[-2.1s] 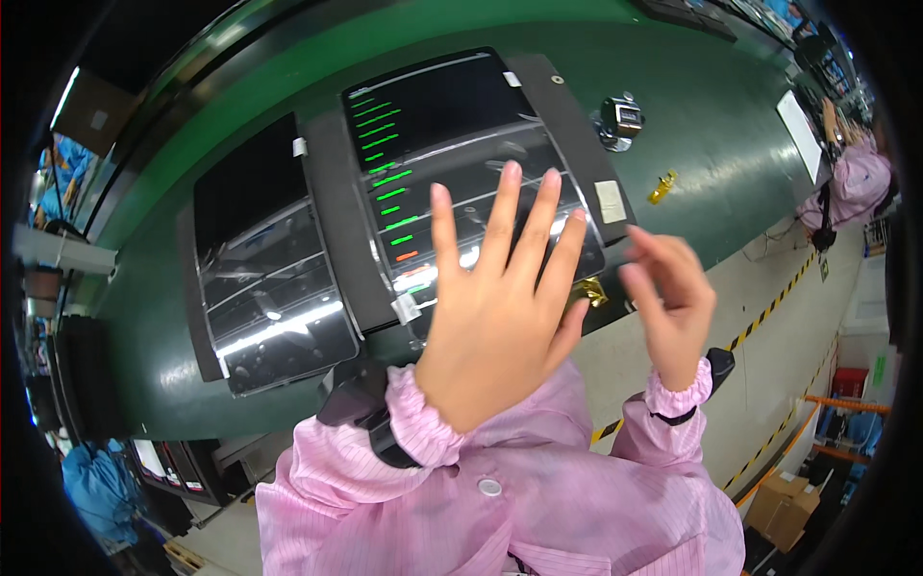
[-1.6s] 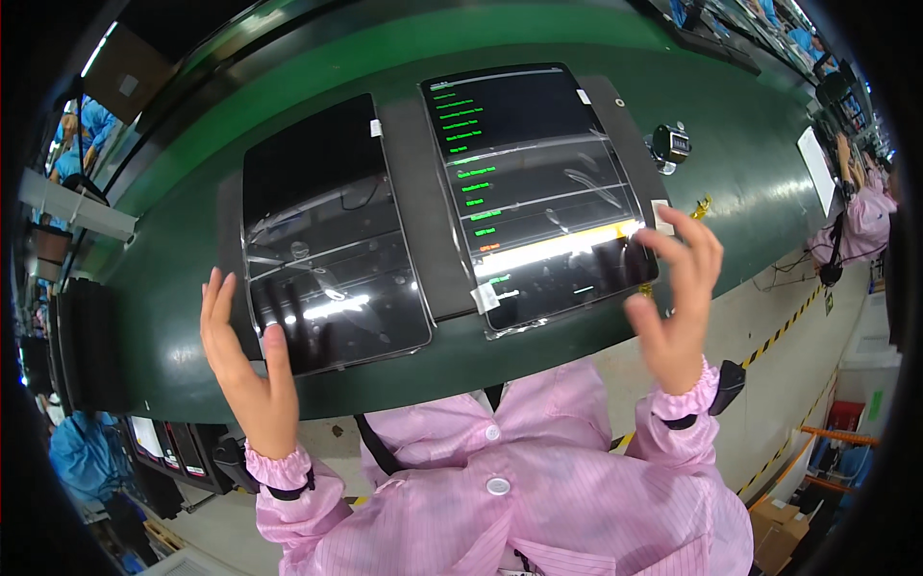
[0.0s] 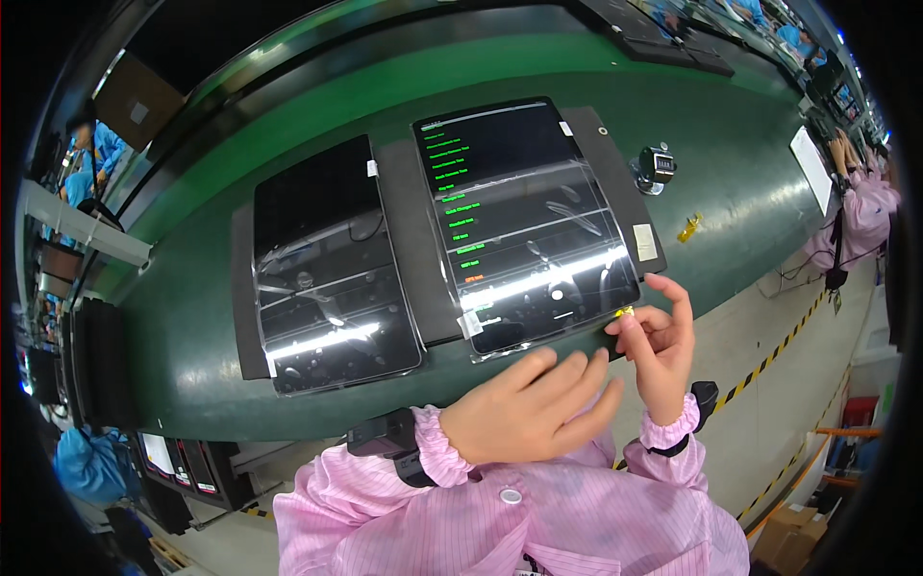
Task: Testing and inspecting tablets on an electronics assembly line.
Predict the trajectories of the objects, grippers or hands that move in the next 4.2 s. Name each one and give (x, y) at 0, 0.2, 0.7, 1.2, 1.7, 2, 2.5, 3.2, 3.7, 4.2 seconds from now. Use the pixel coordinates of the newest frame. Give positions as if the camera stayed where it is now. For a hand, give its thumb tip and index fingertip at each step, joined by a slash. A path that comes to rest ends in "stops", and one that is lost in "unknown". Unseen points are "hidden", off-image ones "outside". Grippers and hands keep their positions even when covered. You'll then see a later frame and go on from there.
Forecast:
memory card with yellow tape tab: (625, 314) (617, 319) (687, 300) (663, 214) stops
memory card with yellow tape tab: (689, 228) (689, 228) (689, 228) (690, 212) (630, 328) (619, 325) (618, 323) hidden hidden hidden
left hand: (580, 408)/(603, 378) (600, 355)/(585, 269) (592, 328)/(584, 252) (585, 323)/(584, 257) (579, 323)/(592, 265) (577, 320)/(591, 264) (574, 319)/(590, 264) (589, 319)/(591, 265) (588, 321)/(588, 266) (595, 320)/(591, 250)
right hand: (625, 317)/(646, 276) (619, 330)/(640, 294) (681, 302)/(704, 273) (691, 216)/(704, 225) (633, 343)/(645, 327) (620, 341)/(634, 330) (622, 337)/(635, 332) (620, 321)/(629, 286) stops

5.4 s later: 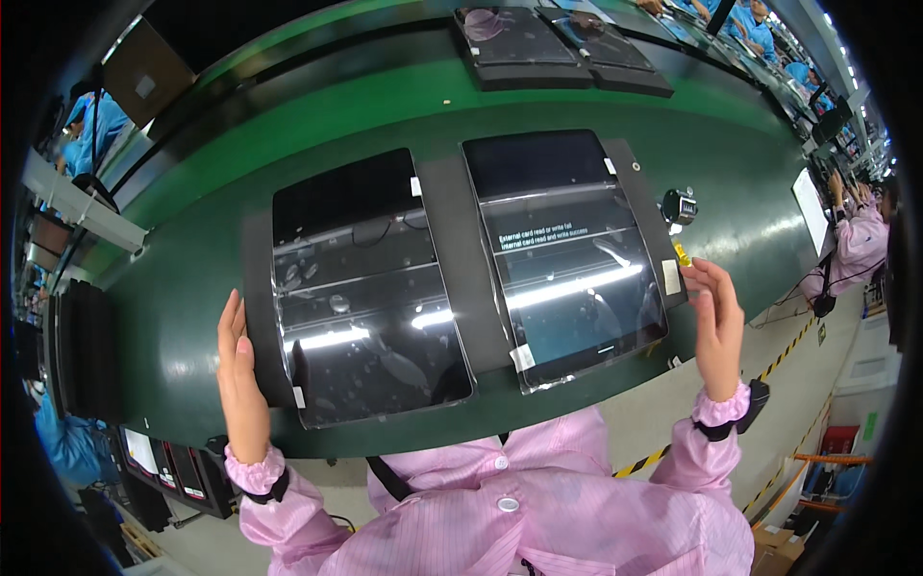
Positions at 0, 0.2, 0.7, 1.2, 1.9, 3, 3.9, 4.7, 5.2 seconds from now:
black foam tray with two tablets: (560, 50) (560, 50) (556, 55) (525, 55) (202, 318) (197, 308) (181, 314) stops
left hand: (235, 319)/(227, 282) (248, 203)/(243, 158) (441, 37)/(429, 52) (381, 38)/(382, 53) (185, 417)/(194, 411) (272, 376)/(229, 344) (245, 296)/(217, 276) (259, 293)/(214, 261) (641, 344)/(663, 292)
right hand: (705, 285)/(701, 261) (727, 189)/(720, 176) (639, 59)/(651, 76) (618, 45)/(617, 63) (246, 192)/(283, 170) (274, 213)/(250, 192) (636, 318)/(623, 249) (702, 335)/(711, 320) (664, 344)/(682, 318)

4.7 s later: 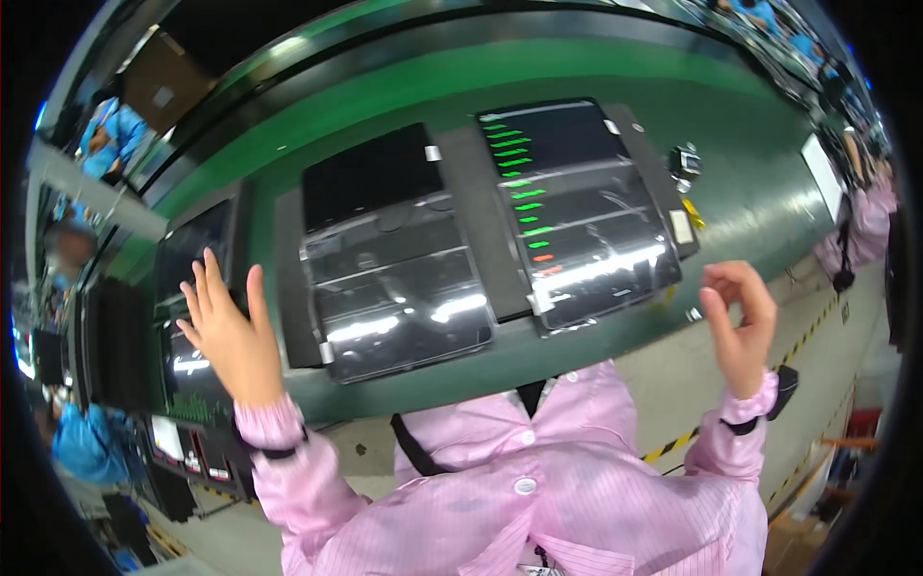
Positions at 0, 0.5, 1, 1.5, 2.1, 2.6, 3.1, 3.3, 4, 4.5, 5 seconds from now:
memory card with yellow tape tab: (669, 294) (676, 292) (641, 323) (658, 326) (660, 324) (659, 319) (662, 318) (661, 318) hidden hidden hidden
film-covered tablet with green test menu: (580, 209) (580, 209) (571, 217) (568, 220) (565, 219) (560, 223) (557, 223) (557, 224) (572, 216) stops
left hand: (262, 277)/(219, 250) (644, 305)/(660, 248) (607, 326)/(629, 270) (624, 324)/(637, 266) (609, 329)/(639, 268) (608, 327)/(639, 269) (613, 324)/(641, 268) (618, 323)/(640, 257) (293, 314)/(278, 261) (363, 368)/(296, 268) (375, 393)/(341, 296)
right hand: (707, 289)/(714, 273) (669, 303)/(686, 276) (626, 342)/(648, 317) (649, 328)/(658, 288) (648, 331)/(651, 296) (647, 325)/(654, 283) (645, 328)/(652, 284) (648, 330)/(652, 285) (586, 351)/(617, 262) (627, 328)/(675, 224) (629, 322)/(672, 218)

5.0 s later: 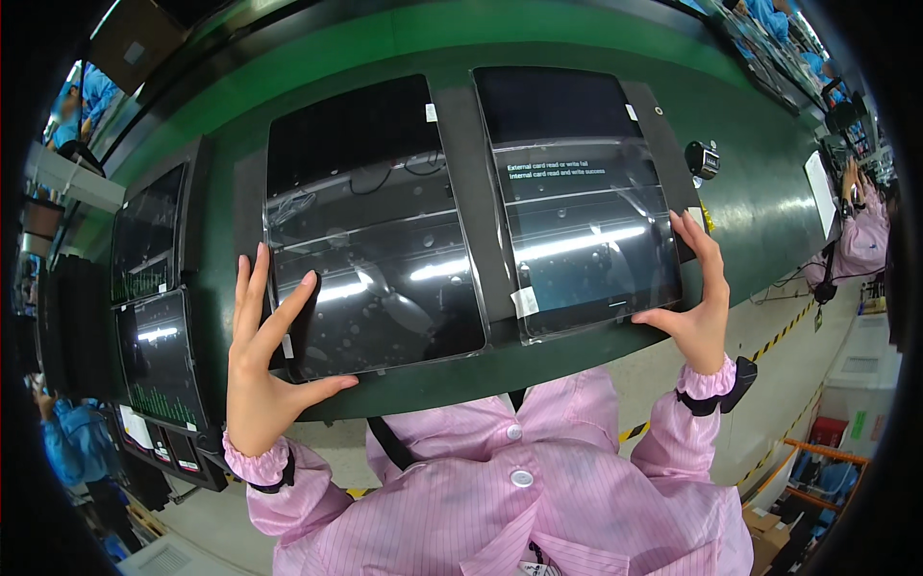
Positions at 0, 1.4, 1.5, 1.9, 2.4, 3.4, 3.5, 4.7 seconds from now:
memory card with yellow tape tab: (707, 220) (707, 220) (707, 220) (711, 212) (693, 326) (676, 339) (676, 339) (668, 324)
memory card with yellow tape tab: hidden (719, 275) (720, 252) (732, 219) stops
left hand: (350, 385)/(310, 277) (628, 317)/(650, 253) (627, 316)/(649, 253) (625, 308)/(650, 253) (646, 326)/(667, 301) (636, 342)/(652, 320) (637, 342)/(652, 320) (624, 304)/(652, 254)
right hand: (627, 318)/(686, 214) (718, 273)/(729, 257) (721, 249)/(730, 237) (700, 215)/(711, 210) (665, 345)/(679, 335) (651, 347)/(657, 327) (652, 347)/(656, 328) (662, 312)/(641, 319)

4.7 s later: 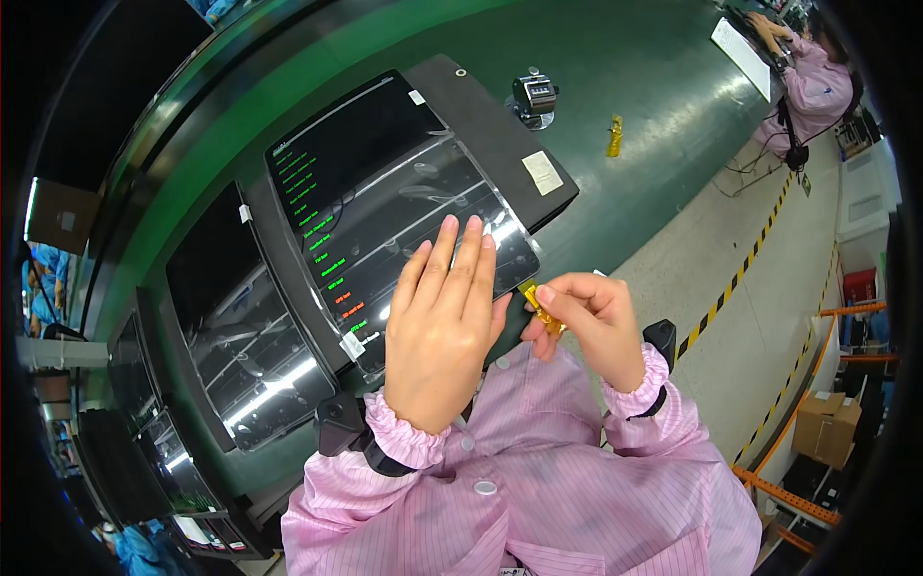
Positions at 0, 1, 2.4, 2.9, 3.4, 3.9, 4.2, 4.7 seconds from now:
memory card with yellow tape tab: (541, 307) (530, 300) (522, 298) (522, 298) (522, 298) (522, 298) (522, 299) (599, 202)
left hand: (493, 298)/(490, 238) (496, 301)/(485, 244) (220, 410)/(186, 368) (186, 402)/(180, 361) (192, 396)/(185, 360) (193, 395)/(186, 362) (363, 397)/(329, 321) (448, 329)/(419, 234)
right hand: (541, 291)/(525, 304) (536, 290)/(530, 252) (498, 295)/(515, 201) (554, 240)/(558, 183) (566, 235)/(562, 185) (584, 252)/(585, 197) (545, 276)/(567, 220) (606, 217)/(616, 187)

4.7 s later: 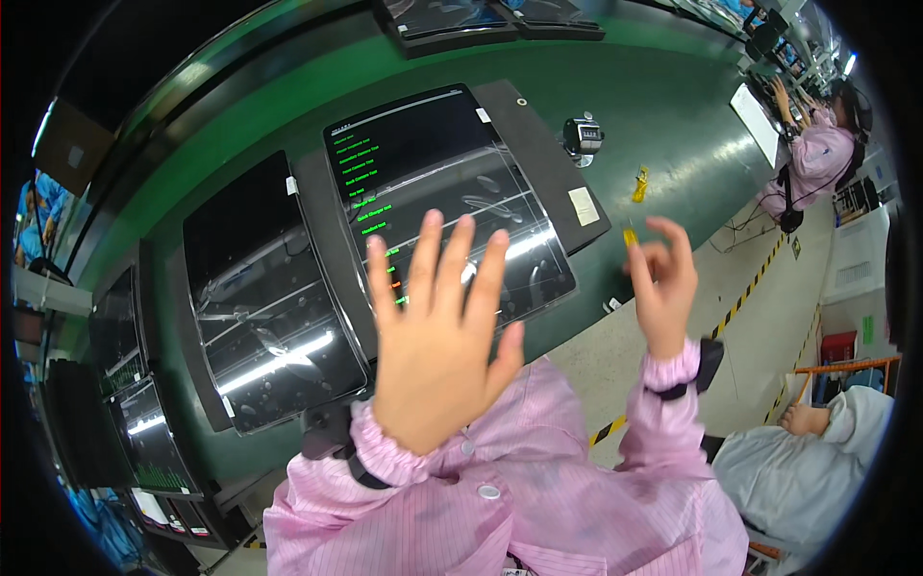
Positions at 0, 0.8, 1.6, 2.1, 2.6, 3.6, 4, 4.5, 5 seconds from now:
memory card with yellow tape tab: (630, 239) hidden (602, 183) (602, 183) (602, 183) (602, 183) (602, 183) (602, 183) hidden
left hand: (491, 331)/(487, 238) (272, 368)/(244, 315) (303, 363)/(291, 312) (380, 397)/(313, 312) (378, 390)/(319, 314) unknown
right hand: (627, 253)/(640, 229) (456, 108)/(429, 81) (591, 264)/(579, 268) (543, 228)/(521, 195) (484, 223)/(455, 191) (586, 154)/(598, 121) (597, 149)/(612, 110) (559, 234)/(582, 159) (569, 203)/(584, 133)

